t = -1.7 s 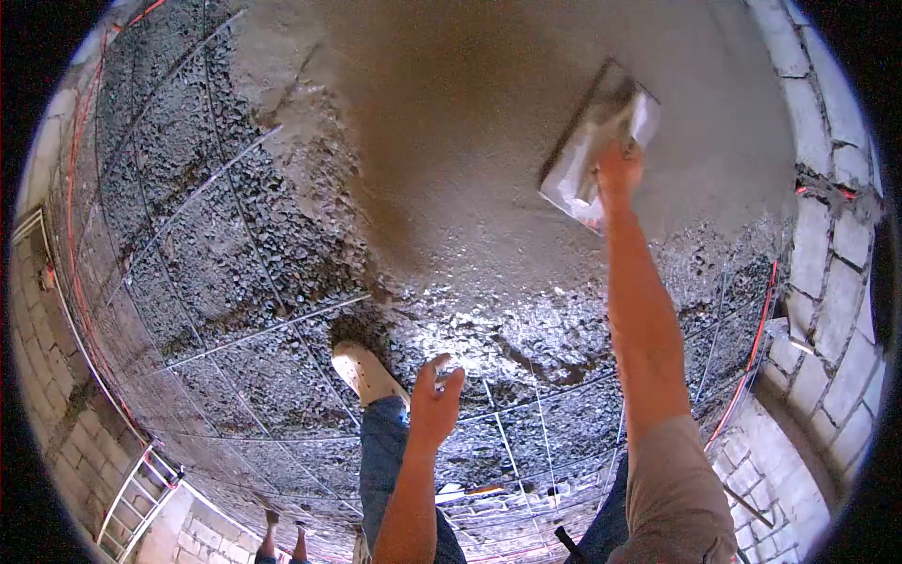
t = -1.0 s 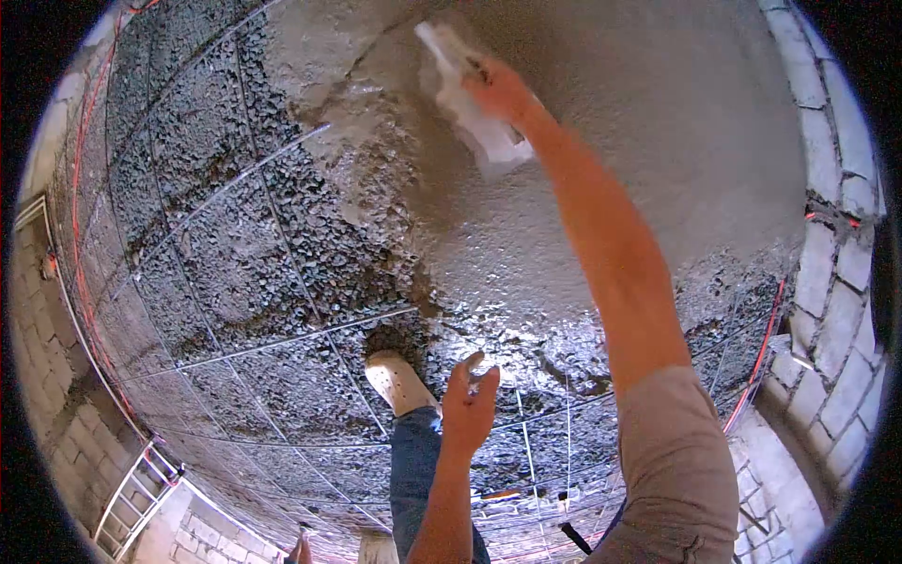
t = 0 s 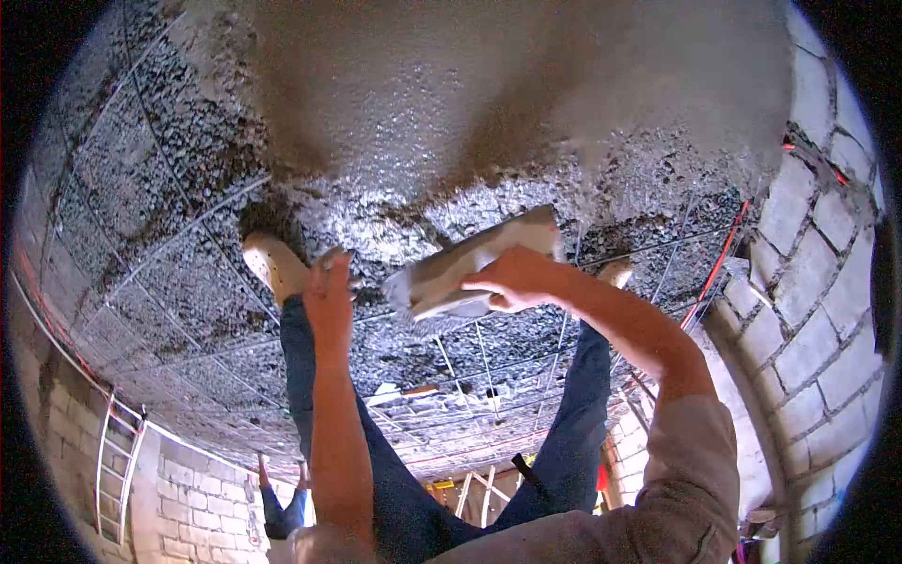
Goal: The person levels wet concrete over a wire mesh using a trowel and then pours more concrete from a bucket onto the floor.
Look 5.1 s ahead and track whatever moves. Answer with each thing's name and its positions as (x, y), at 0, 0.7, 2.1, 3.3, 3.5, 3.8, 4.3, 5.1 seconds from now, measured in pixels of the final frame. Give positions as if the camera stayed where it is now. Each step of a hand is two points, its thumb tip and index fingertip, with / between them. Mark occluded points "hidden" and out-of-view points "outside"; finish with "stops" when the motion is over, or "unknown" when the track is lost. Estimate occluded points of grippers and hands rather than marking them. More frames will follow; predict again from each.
rectangular concrete trowel: (472, 265) (640, 215) (513, 86) (600, 125) (447, 32) outside (516, 47) (426, 34)
left hand: (339, 263)/(340, 255) (571, 280)/(527, 263) (417, 303)/(394, 282) (422, 274)/(401, 253) (405, 259)/(388, 239) (390, 254)/(380, 236) (403, 256)/(385, 237) (379, 267)/(366, 248)
right hand: (496, 307)/(466, 289) (642, 245)/(643, 216) (512, 75)/(529, 45) (608, 127)/(636, 114) (439, 31)/outside outside (510, 49)/(549, 30) (403, 12)/outside

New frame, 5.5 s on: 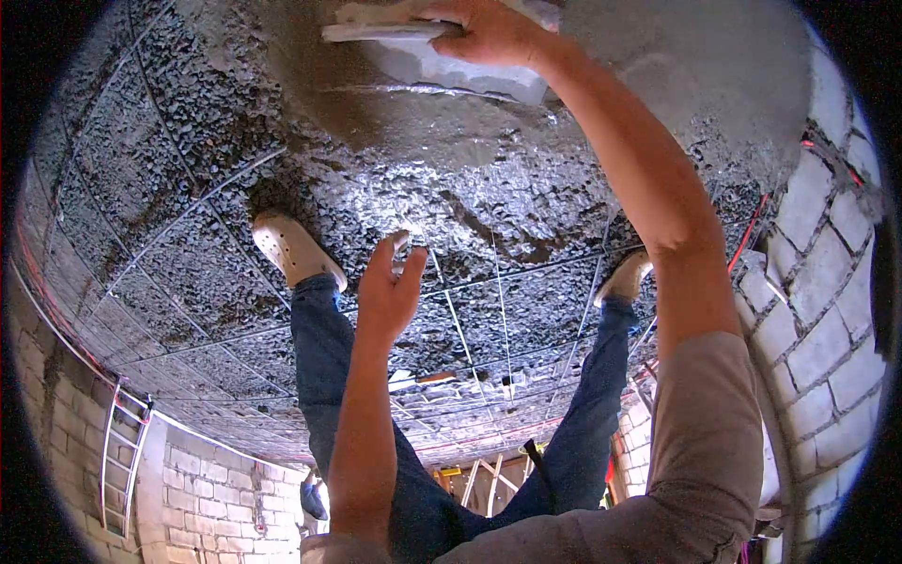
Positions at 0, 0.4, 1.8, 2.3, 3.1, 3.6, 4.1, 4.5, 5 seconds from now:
rectangular concrete trowel: (444, 39) (444, 84) (422, 195) (456, 232) (564, 131) (477, 95) outside outside (658, 41)
left hand: (421, 251)/(403, 233) (424, 254)/(407, 237) (493, 317)/(486, 311) (523, 357)/(514, 350) (504, 337)/(496, 329) (493, 333)/(486, 316) (492, 315)/(483, 304) (489, 306)/(482, 293) (491, 304)/(485, 285)
right hand: (440, 40)/(416, 6) (441, 96)/(418, 66) (428, 227)/(400, 200) (465, 258)/(446, 229) (565, 132)/(592, 116) (470, 125)/(476, 78) outside outside (679, 32)/(679, 38)

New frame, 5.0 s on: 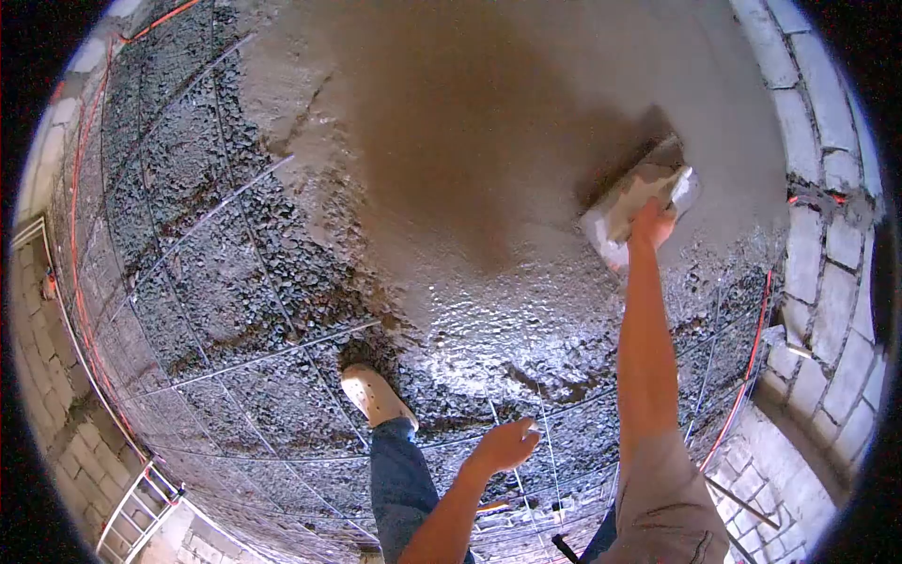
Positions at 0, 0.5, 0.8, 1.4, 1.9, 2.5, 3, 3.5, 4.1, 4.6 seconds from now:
rectangular concrete trowel: (641, 204) (441, 149) (441, 95) (592, 118) (677, 261) (558, 195) (629, 214) (662, 269) (616, 165) (566, 123)
left hand: (538, 435)/(532, 423) (532, 430)/(529, 420) (522, 434)/(520, 421) (525, 429)/(523, 418) (536, 429)/(532, 421) (541, 426)/(538, 418) (538, 423)/(532, 415) (536, 422)/(531, 415) (532, 421)/(527, 410) (527, 414)/(522, 403)
right hand: (654, 192)/(657, 193) (431, 150)/(428, 120) (423, 81)/(424, 56) (599, 105)/(608, 107) (688, 257)/(696, 259) (538, 191)/(555, 171) (626, 210)/(642, 201) (668, 270)/(680, 271) (622, 158)/(633, 149) (556, 106)/(572, 96)

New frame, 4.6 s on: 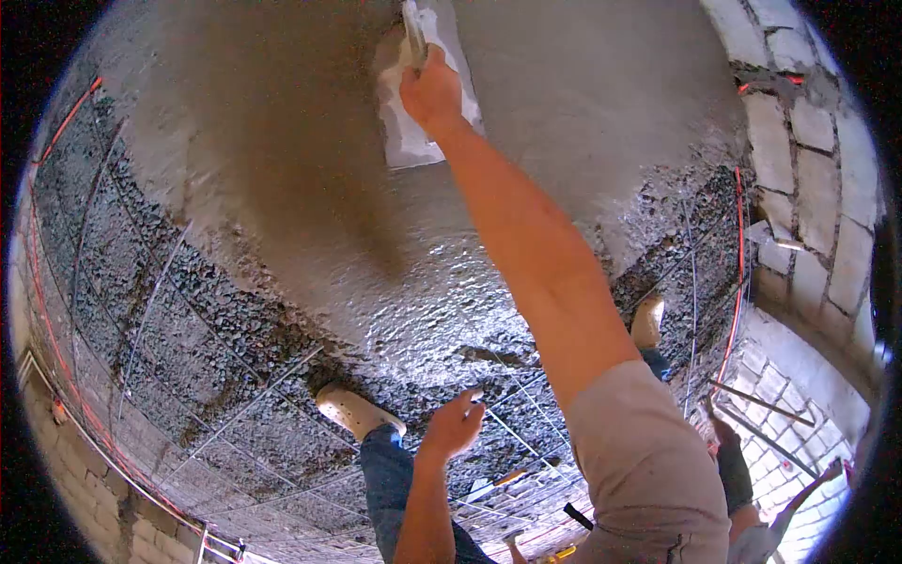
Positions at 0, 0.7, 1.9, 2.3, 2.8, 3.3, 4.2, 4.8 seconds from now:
rectangular concrete trowel: (427, 82) (538, 103) (608, 138) (464, 51) (320, 78) (289, 165) (591, 168) (569, 152)
left hand: (482, 406)/(479, 393) (489, 402)/(484, 392) (484, 405)/(480, 395) (470, 412)/(463, 396) (447, 420)/(445, 404) (461, 415)/(455, 395) (475, 411)/(471, 394) (479, 415)/(471, 401)
right hand: (407, 68)/(426, 49) (538, 94)/(557, 82) (622, 129)/(628, 132) (467, 32)/(485, 25) (300, 61)/(312, 39) (270, 176)/(250, 152) (598, 158)/(611, 157) (580, 143)/(581, 136)

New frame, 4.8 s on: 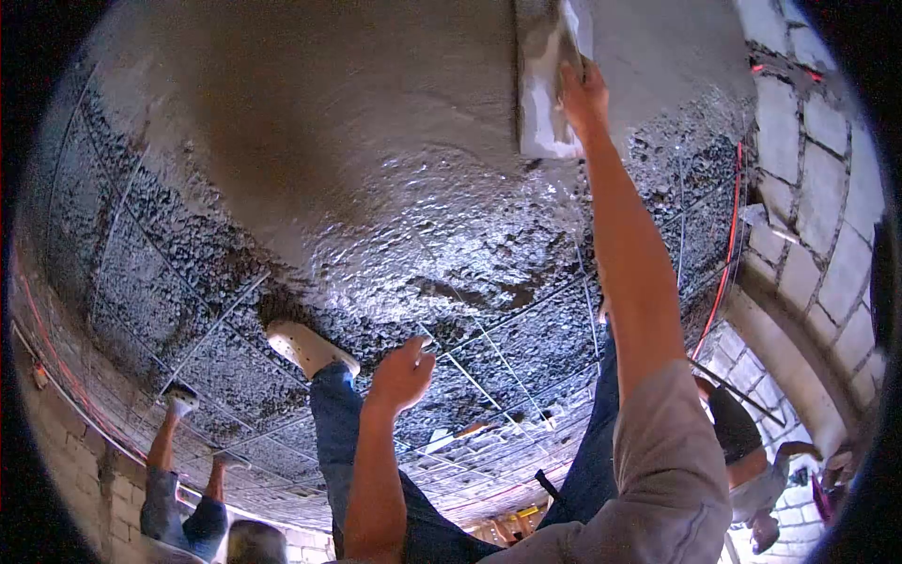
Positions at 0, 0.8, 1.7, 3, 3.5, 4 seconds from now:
rectangular concrete trowel: (555, 75) (393, 147) (454, 311) (590, 199) (562, 179) (422, 230)
left hand: (430, 356)/(422, 340) (436, 365)/(430, 350) (480, 375)/(458, 363) (582, 303)/(531, 300) (476, 330)/(441, 325) (309, 563)/(253, 498)
right hand: (568, 66)/(571, 61) (376, 153)/(364, 120) (472, 330)/(450, 311) (609, 215)/(609, 183) (581, 191)/(581, 158) (428, 230)/(415, 180)

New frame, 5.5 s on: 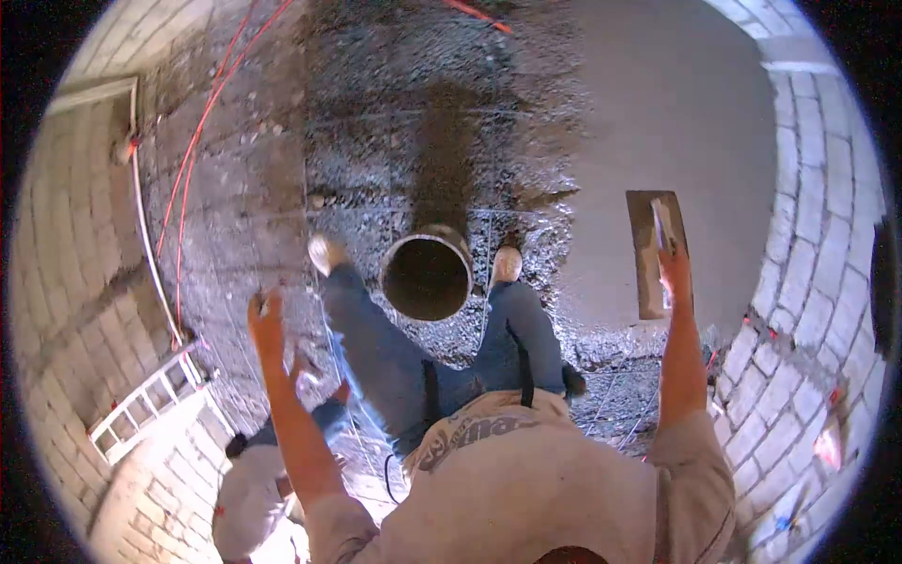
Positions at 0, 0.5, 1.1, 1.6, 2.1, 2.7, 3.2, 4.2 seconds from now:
rectangular concrete trowel: (660, 254) (677, 313) (586, 237) (558, 179) (518, 147) (556, 109) (548, 107) (549, 79)
left hand: (274, 293)/(260, 290) (235, 120)/(238, 127) (392, 9)/(392, 11) (516, 115)/(515, 116) (524, 83)/(523, 85) (545, 50)/(542, 52) (544, 37)/(539, 38) (545, 15)/(537, 17)
right hand: (661, 253)/(668, 240) (685, 306)/(703, 298) (587, 233)/(594, 241) (560, 186)/(555, 180) (522, 159)/(524, 150) (562, 121)/(564, 112) (553, 115)/(552, 110) (554, 88)/(560, 82)

